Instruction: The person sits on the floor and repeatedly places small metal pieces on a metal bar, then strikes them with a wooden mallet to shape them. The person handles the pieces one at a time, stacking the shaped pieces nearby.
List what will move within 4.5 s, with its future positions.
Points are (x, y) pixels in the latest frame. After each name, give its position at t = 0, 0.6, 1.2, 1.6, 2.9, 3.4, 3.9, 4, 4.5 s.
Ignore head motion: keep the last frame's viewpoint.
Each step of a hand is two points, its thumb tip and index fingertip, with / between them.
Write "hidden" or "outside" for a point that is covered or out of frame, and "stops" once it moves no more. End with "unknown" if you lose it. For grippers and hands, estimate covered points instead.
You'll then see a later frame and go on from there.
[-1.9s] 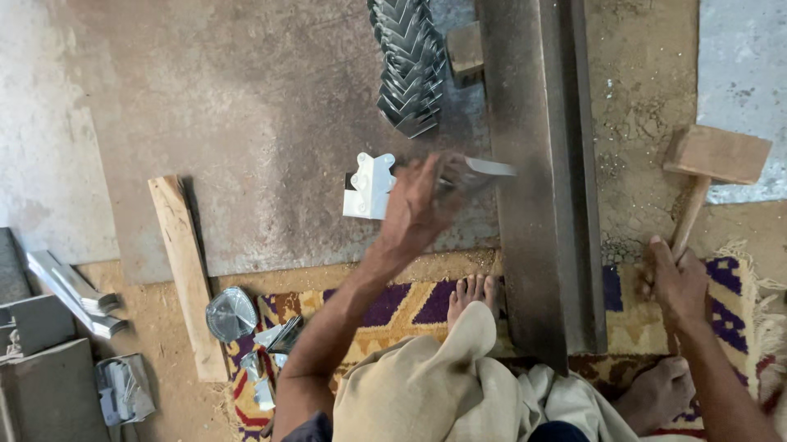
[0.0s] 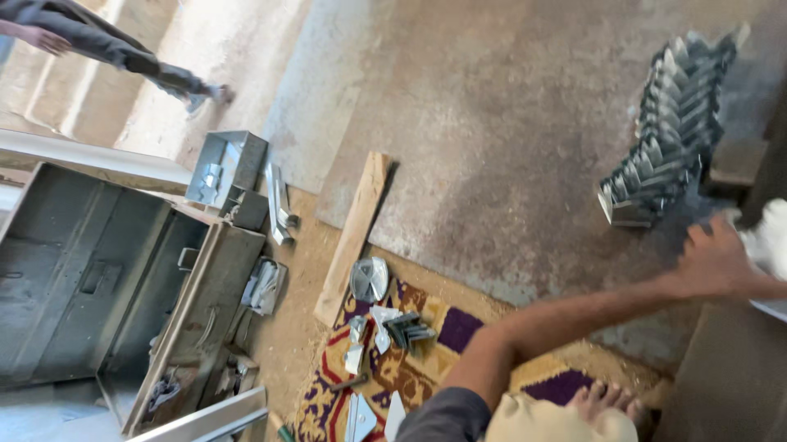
scalloped sheet metal piece: (767, 246) outside outside outside outside outside stops
left hand: outside/(739, 209) outside/(760, 212) outside/(780, 200) outside outside/(776, 204) outside/(786, 213) outside/(772, 206) stops

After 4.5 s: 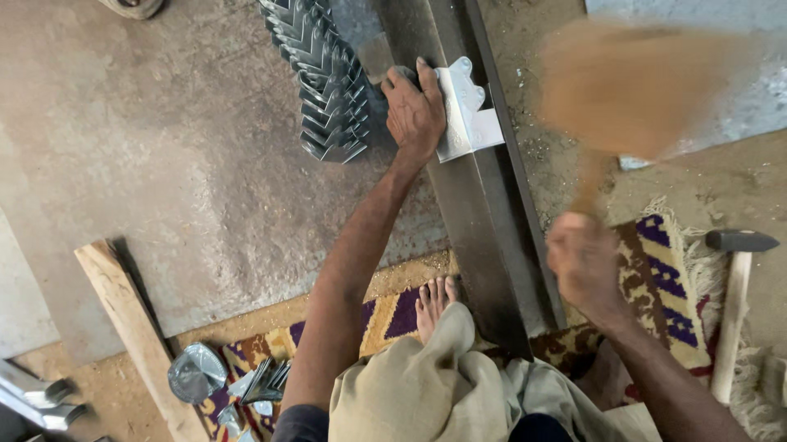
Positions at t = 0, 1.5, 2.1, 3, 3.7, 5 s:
wooden mallet: (633, 96) (535, 91) (589, 111) (736, 27) (603, 9) (519, 86)
scalloped sheet metal piece: (465, 112) (468, 131) (493, 156) (457, 102) (456, 96) (453, 94)
left hand: (425, 64)/(407, 73) (434, 87)/(416, 76) (493, 173)/(499, 111) (440, 96)/(442, 113) (446, 95)/(440, 108) (440, 93)/(440, 99)
right hand: (569, 213)/(556, 239) (541, 209)/(541, 232) (565, 212)/(566, 227) (647, 196)/(604, 236) (568, 158)/(551, 200) (569, 190)/(575, 199)

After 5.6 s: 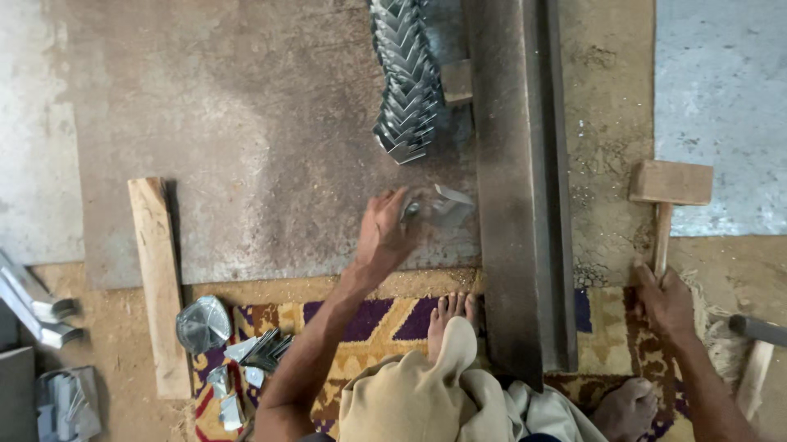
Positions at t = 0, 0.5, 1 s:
scalloped sheet metal piece: (439, 205) (396, 159) (396, 159)
left hand: (424, 208)/(426, 187) (404, 174)/(349, 159) (427, 172)/(401, 173)

